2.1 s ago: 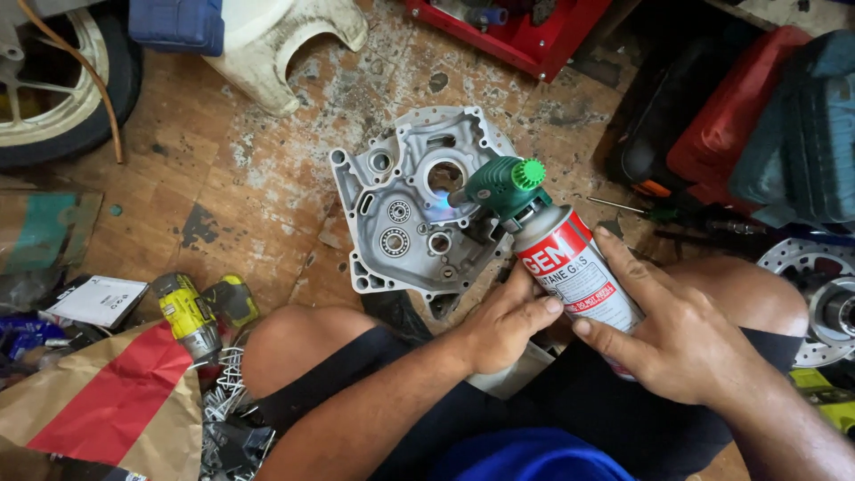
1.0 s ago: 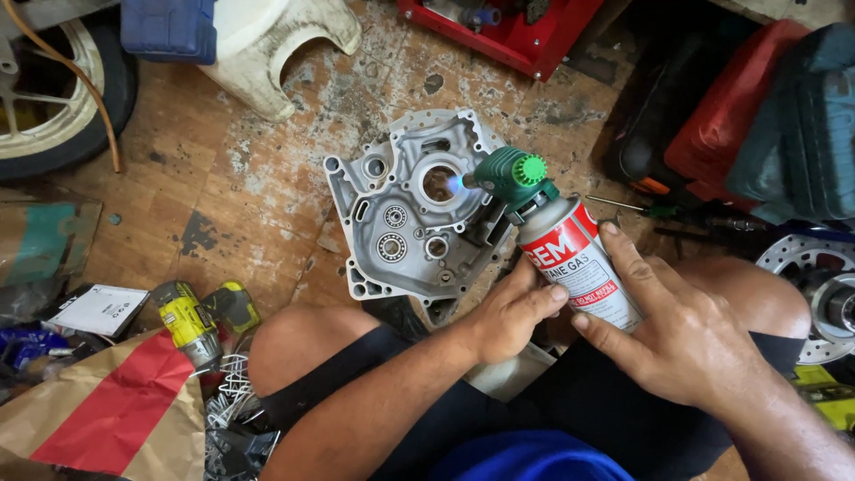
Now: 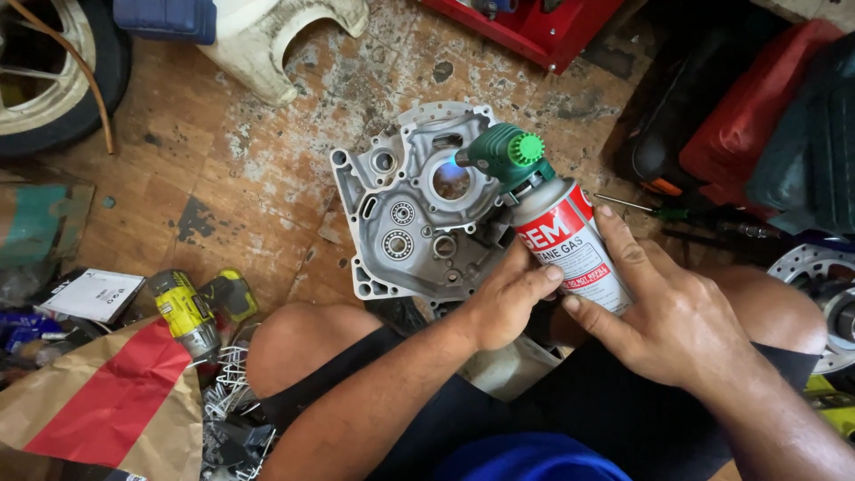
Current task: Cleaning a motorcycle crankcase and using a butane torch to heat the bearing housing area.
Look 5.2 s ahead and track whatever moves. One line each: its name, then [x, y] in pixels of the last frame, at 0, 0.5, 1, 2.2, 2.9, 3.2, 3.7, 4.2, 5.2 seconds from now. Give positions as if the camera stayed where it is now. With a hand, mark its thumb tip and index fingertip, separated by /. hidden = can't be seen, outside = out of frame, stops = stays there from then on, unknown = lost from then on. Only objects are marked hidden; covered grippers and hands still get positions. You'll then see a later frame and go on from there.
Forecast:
butane gas can with green torch head: [556, 228] [551, 228] [546, 231] [577, 243] [582, 239] [580, 237] [573, 227] [567, 219] [554, 220]
left hand: [551, 274]/[569, 235] [546, 275]/[561, 236] [543, 280]/[557, 238] [566, 306]/[585, 249] [575, 298]/[591, 247] [573, 289]/[590, 248] [571, 278]/[588, 239] [564, 270]/[582, 233] [553, 268]/[564, 232]
right hand: [579, 306]/[615, 208] [574, 307]/[606, 208] [573, 311]/[602, 210] [607, 331]/[631, 230] [613, 328]/[644, 227] [609, 323]/[640, 223] [600, 310]/[635, 209] [589, 303]/[624, 200] [581, 303]/[610, 201]

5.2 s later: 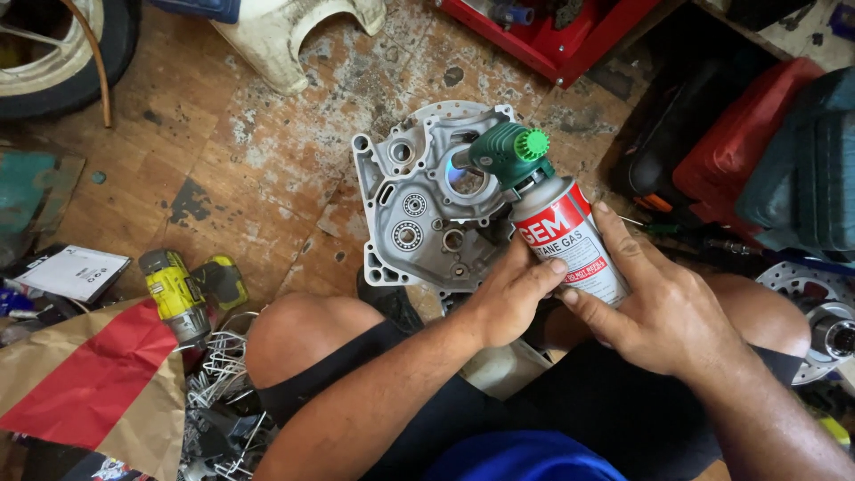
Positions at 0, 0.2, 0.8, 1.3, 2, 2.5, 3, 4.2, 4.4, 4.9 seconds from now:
butane gas can with green torch head: [556, 223] [557, 224] [559, 231] [572, 236] [582, 239] [580, 238] [581, 234] [565, 221] [560, 220] [553, 218]
left hand: [554, 269]/[564, 236] [555, 270]/[564, 236] [558, 283]/[570, 244] [567, 294]/[580, 251] [578, 297]/[592, 247] [579, 290]/[592, 253] [580, 282]/[593, 249] [561, 266]/[575, 231] [556, 265]/[569, 230] [552, 267]/[561, 229]
right hand: [578, 304]/[610, 207] [579, 304]/[609, 209] [589, 312]/[613, 216] [603, 317]/[626, 223] [612, 322]/[640, 229] [611, 321]/[641, 222] [608, 316]/[643, 222] [581, 301]/[618, 204] [577, 301]/[613, 205] [571, 299]/[606, 204]

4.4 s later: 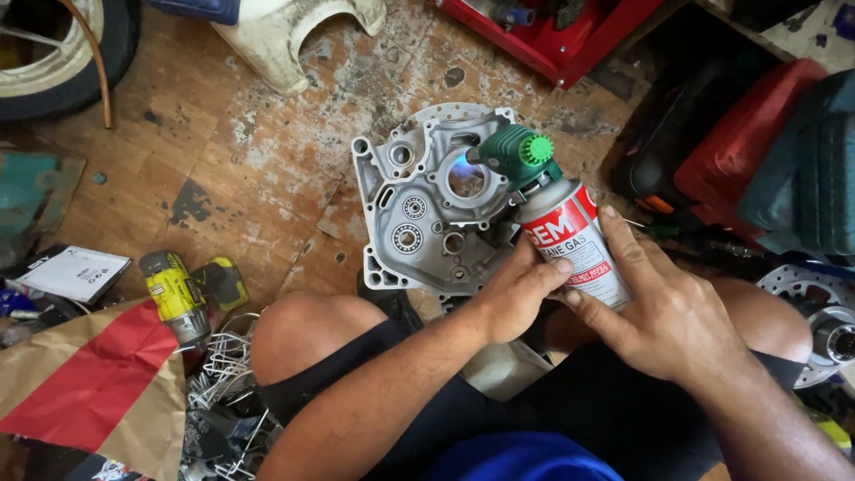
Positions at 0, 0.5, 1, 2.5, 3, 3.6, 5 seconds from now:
butane gas can with green torch head: [562, 223] [555, 222] [559, 226] [593, 243] [594, 242] [589, 237] [568, 226]
left hand: [559, 269]/[571, 234] [554, 271]/[563, 232] [557, 277]/[563, 237] [590, 305]/[604, 252] [591, 299]/[602, 261] [586, 288]/[598, 256] [570, 270]/[575, 233]
right hand: [579, 305]/[616, 209] [573, 303]/[609, 208] [581, 307]/[612, 213] [623, 319]/[658, 227] [621, 324]/[657, 227] [613, 319]/[651, 223] [588, 305]/[625, 209]

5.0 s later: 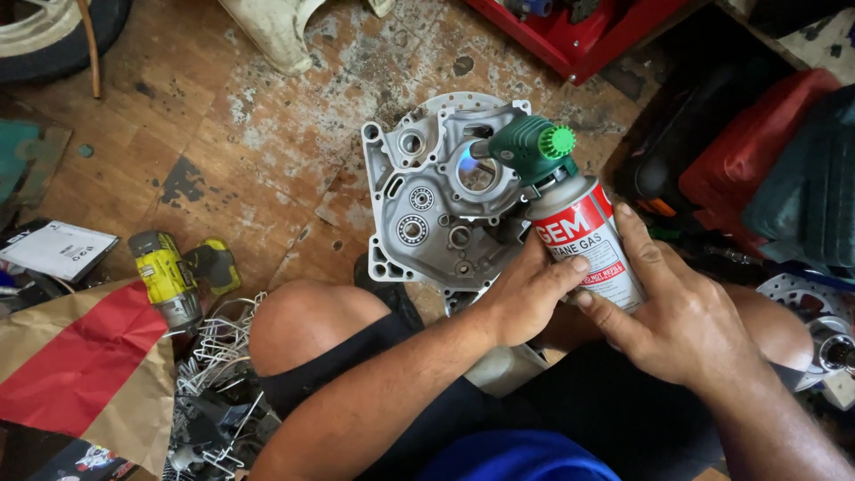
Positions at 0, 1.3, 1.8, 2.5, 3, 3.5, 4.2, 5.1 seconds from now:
butane gas can with green torch head: [576, 223] [584, 233] [590, 236] [596, 238] [592, 231] [584, 224] [571, 220] [578, 227]
left hand: [577, 267]/[582, 231] [582, 288]/[585, 243] [589, 292]/[593, 251] [595, 288]/[600, 255] [590, 279]/[602, 248] [583, 269]/[601, 244] [569, 264]/[578, 236] [577, 283]/[585, 237]
right hand: [591, 303]/[634, 208] [607, 314]/[636, 225] [615, 316]/[644, 224] [619, 321]/[658, 227] [611, 314]/[651, 217] [602, 305]/[643, 211] [586, 298]/[628, 204] [605, 308]/[632, 216]

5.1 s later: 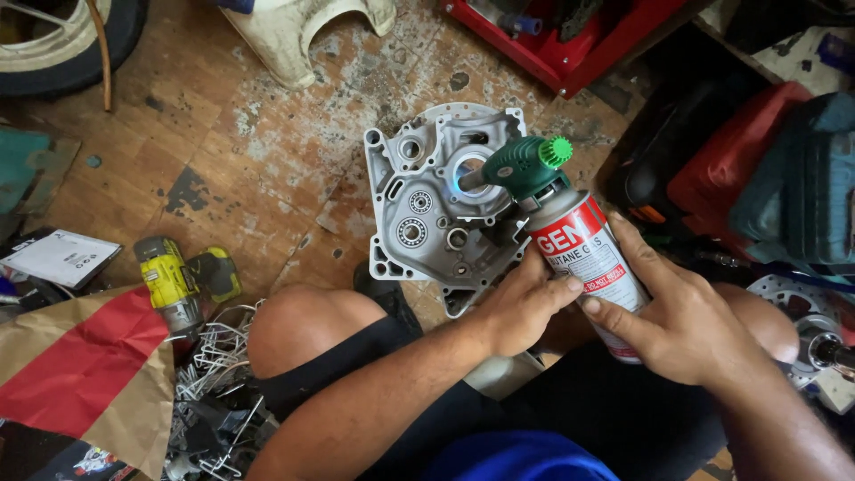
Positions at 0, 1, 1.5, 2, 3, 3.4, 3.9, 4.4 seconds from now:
butane gas can with green torch head: [570, 234] [589, 246] [589, 240] [584, 232] [569, 226] [566, 226] [572, 231] [585, 240]
left hand: [571, 287]/[578, 243] [585, 304]/[597, 262] [585, 292]/[600, 266] [580, 281]/[600, 252] [569, 268]/[576, 235] [566, 272]/[569, 234] [572, 284]/[579, 244] [582, 294]/[591, 248]
right hand: [598, 311]/[622, 223] [615, 324]/[647, 237] [612, 322]/[648, 233] [604, 312]/[641, 219] [585, 301]/[623, 213] [587, 301]/[619, 213] [600, 307]/[624, 219] [612, 315]/[636, 226]

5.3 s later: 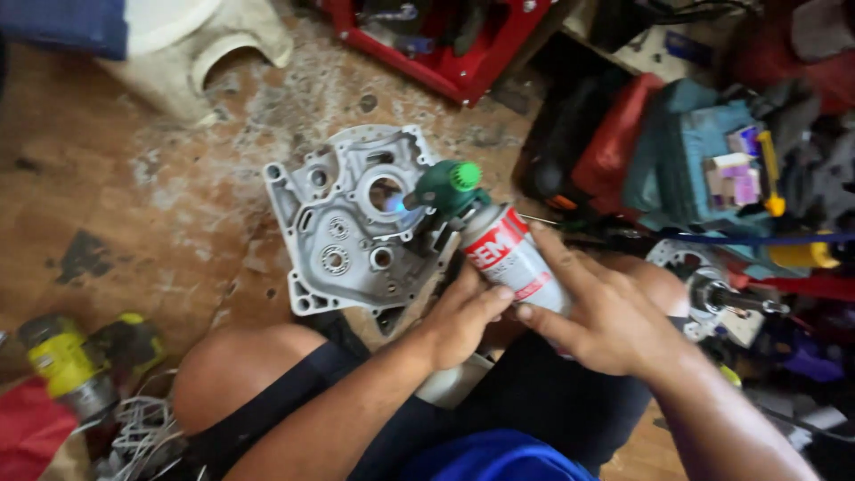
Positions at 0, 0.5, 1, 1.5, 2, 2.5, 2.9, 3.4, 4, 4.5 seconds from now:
butane gas can with green torch head: [497, 244] [498, 242] [494, 239] [485, 238] [478, 239] [478, 241] [485, 242] [495, 248] stops
left hand: [501, 295]/[511, 259] [502, 289]/[512, 254] [498, 283]/[507, 249] [486, 277]/[496, 244] [482, 281]/[488, 245] [482, 286]/[487, 248] [488, 294]/[493, 252] [498, 299]/[503, 258] [501, 305]/[508, 262] [502, 298]/[511, 261]
right hand: [533, 318]/[545, 230] [528, 314]/[543, 226] [519, 311]/[539, 221] [508, 307]/[527, 218] [506, 307]/[523, 222] [510, 307]/[522, 222] [519, 307]/[529, 224] [530, 313]/[543, 232] stops

